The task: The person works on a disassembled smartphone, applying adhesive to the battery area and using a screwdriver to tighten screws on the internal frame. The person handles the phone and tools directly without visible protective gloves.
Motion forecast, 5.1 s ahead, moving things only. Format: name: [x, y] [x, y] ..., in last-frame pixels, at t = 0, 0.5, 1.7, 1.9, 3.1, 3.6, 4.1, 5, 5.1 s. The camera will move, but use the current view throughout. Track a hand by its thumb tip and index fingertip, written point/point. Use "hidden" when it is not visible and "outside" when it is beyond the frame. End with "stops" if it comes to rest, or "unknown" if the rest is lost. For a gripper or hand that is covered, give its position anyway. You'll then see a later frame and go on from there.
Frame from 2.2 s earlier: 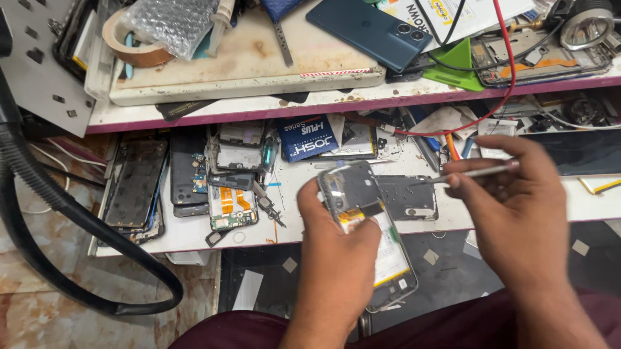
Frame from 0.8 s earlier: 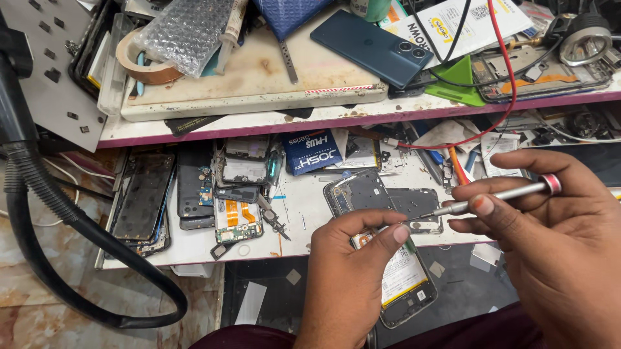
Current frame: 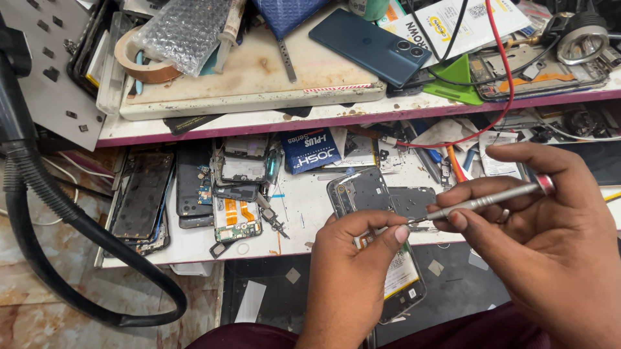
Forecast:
opened smartphone with exposed battery: [378, 244] [389, 253] [416, 280] [418, 283] [396, 277] [342, 238] [343, 233] [364, 236] [364, 236]
silver precision screwdriver with red cap: [483, 202] [483, 202] [470, 201] [466, 203] [459, 198] [418, 196] [438, 196] [461, 202] [462, 202]
left hand: [406, 233]/[403, 225] [410, 234]/[416, 230] [448, 266]/[437, 271] [440, 275]/[440, 273] [396, 259]/[408, 247] [356, 214]/[352, 201] [356, 215]/[352, 194] [382, 217]/[382, 212] [382, 218]/[382, 213]
right hand: [463, 215]/[497, 152] [461, 220]/[490, 150] [453, 213]/[491, 153] [449, 214]/[482, 156] [441, 204]/[457, 171] [417, 202]/[418, 189] [436, 197]/[442, 178] [459, 198]/[467, 177] [459, 198]/[467, 177]

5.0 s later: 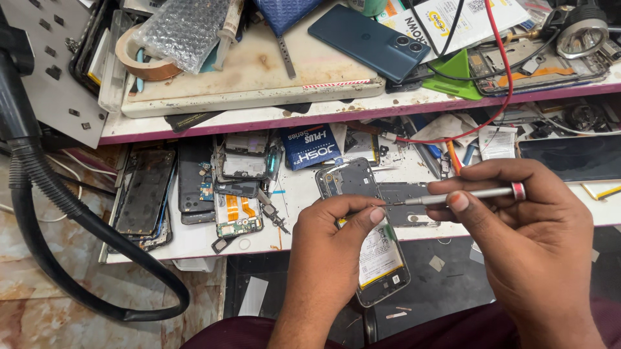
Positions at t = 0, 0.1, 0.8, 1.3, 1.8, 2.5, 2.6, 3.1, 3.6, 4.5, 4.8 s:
opened smartphone with exposed battery: [364, 232] [364, 232] [380, 243] [389, 260] [388, 263] [392, 274] [391, 275] [391, 276] [358, 241] [367, 237] [373, 238]
silver precision screwdriver with red cap: [460, 197] [461, 197] [467, 197] [478, 186] [466, 187] [455, 193] [453, 193] [450, 194] [439, 192] [462, 193] [464, 197]
left hand: [382, 213]/[382, 208] [382, 214]/[382, 209] [394, 227]/[397, 222] [405, 245]/[407, 227] [402, 251]/[406, 234] [404, 259]/[409, 243] [406, 259]/[411, 242] [400, 260]/[405, 247] [375, 221]/[373, 207] [387, 225]/[380, 199] [396, 226]/[391, 215]
right hand: [458, 194]/[466, 172] [458, 193]/[467, 172] [459, 194]/[473, 164] [463, 192]/[519, 137] [455, 192]/[492, 142] [443, 192]/[456, 161] [444, 187]/[459, 160] [436, 198]/[447, 169] [429, 198]/[443, 168] [458, 196]/[471, 163] [460, 195]/[473, 161]

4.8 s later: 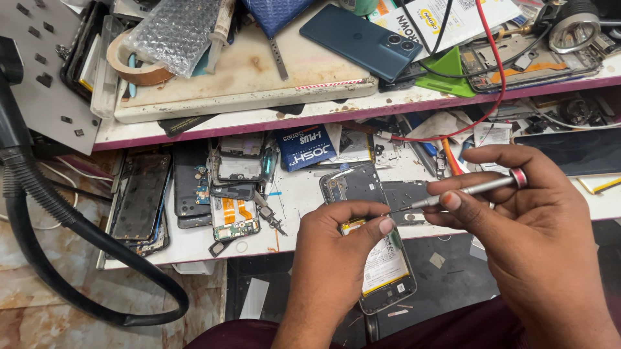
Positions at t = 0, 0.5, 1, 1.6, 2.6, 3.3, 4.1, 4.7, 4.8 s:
opened smartphone with exposed battery: [370, 238] [366, 236] [374, 243] [391, 265] [376, 241] [326, 213] [301, 197] [296, 207] [303, 205]
silver precision screwdriver with red cap: [460, 194] [456, 198] [450, 201] [459, 191] outside [414, 220] [399, 214] [455, 193] [450, 191]
left hand: [392, 225]/[388, 214] [388, 225]/[386, 218] [398, 230]/[393, 222] [409, 255]/[413, 232] [357, 205]/[375, 217] [302, 207]/[305, 206] [293, 189]/[303, 171] [307, 206]/[294, 176] [315, 204]/[303, 175]
right hand: [455, 192]/[468, 158] [445, 200]/[462, 163] [435, 220]/[452, 157] [445, 197]/[487, 146] outside [388, 231]/[381, 197] [377, 214]/[367, 208] [435, 190]/[441, 186] [424, 196]/[431, 188]

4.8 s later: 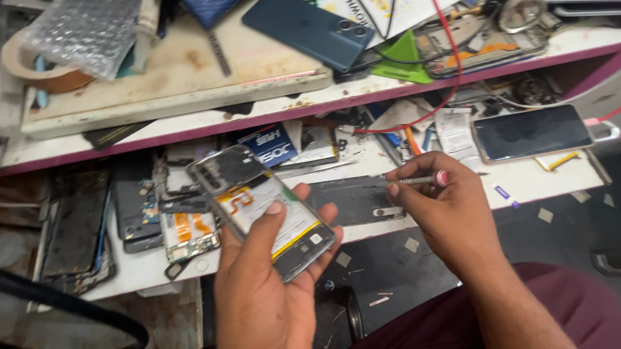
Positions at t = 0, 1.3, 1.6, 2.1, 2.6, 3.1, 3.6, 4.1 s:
opened smartphone with exposed battery: [262, 212] [269, 207] [269, 207] [269, 207] [270, 207] [269, 201] [287, 190] [295, 190]
silver precision screwdriver with red cap: [415, 180] [389, 181] [386, 182] [387, 181] [388, 179] [403, 176] [403, 209] [390, 220]
left hand: [274, 210]/[260, 179] [245, 205]/[277, 185] [241, 204]/[276, 186] [243, 204]/[277, 187] [244, 203]/[277, 187] [241, 198]/[273, 178] [245, 194]/[293, 168] [255, 193]/[304, 167]
right hand: [390, 188]/[396, 179] [384, 189]/[401, 152] [381, 190]/[393, 156] [382, 187]/[394, 155] [384, 185]/[398, 153] [393, 185]/[416, 144] [386, 218]/[417, 163] [377, 233]/[401, 175]

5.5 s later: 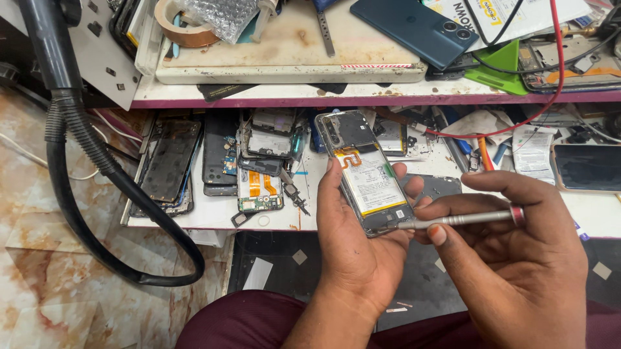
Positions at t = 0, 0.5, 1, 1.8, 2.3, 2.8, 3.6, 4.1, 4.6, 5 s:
opened smartphone with exposed battery: [365, 173] [365, 173] [365, 172] [372, 168] [378, 174] [377, 177] [381, 180] [371, 182] [364, 179] [351, 188]
silver precision screwdriver with red cap: [456, 220] [457, 221] [457, 220] [456, 223] [465, 234] [467, 228] [465, 225] [459, 226] [504, 192] [497, 177]
left hand: [329, 167]/[379, 154] [334, 166]/[379, 155] [331, 167]/[378, 154] [340, 165]/[384, 155] [331, 172]/[387, 160] [331, 177]/[387, 162] [340, 183]/[387, 168] [338, 181]/[380, 166] [332, 181]/[373, 163] [318, 180]/[355, 167]
right hand: [438, 228]/[474, 178] [438, 229]/[475, 178] [440, 229]/[476, 176] [439, 236]/[470, 178] [433, 237]/[461, 204] [447, 247]/[460, 201] [438, 238]/[459, 182] [434, 239]/[456, 180] [474, 206]/[586, 131] [479, 184]/[524, 149]

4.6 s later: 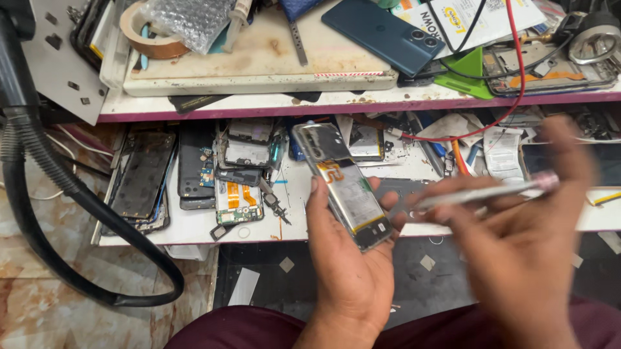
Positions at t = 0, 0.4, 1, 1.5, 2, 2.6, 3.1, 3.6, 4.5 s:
opened smartphone with exposed battery: [343, 186] [329, 195] [330, 194] [328, 182] [326, 182] [323, 179] stops
silver precision screwdriver with red cap: [475, 194] [471, 178] [460, 180] [476, 176] [453, 182] [465, 179] [436, 185] [428, 186] [453, 188]
left hand: [310, 190]/[351, 169] [296, 189]/[333, 174] [297, 189]/[334, 172] [302, 189]/[335, 167] [301, 191]/[335, 171] [300, 188]/[329, 164] [296, 189]/[331, 165] stops
right hand: [449, 208]/[546, 133] [454, 185]/[493, 150] [445, 187]/[477, 155] [453, 184]/[496, 146] [442, 189]/[473, 151] [446, 186]/[487, 145] [426, 192]/[453, 158] [422, 192]/[446, 163] [435, 198]/[476, 161]

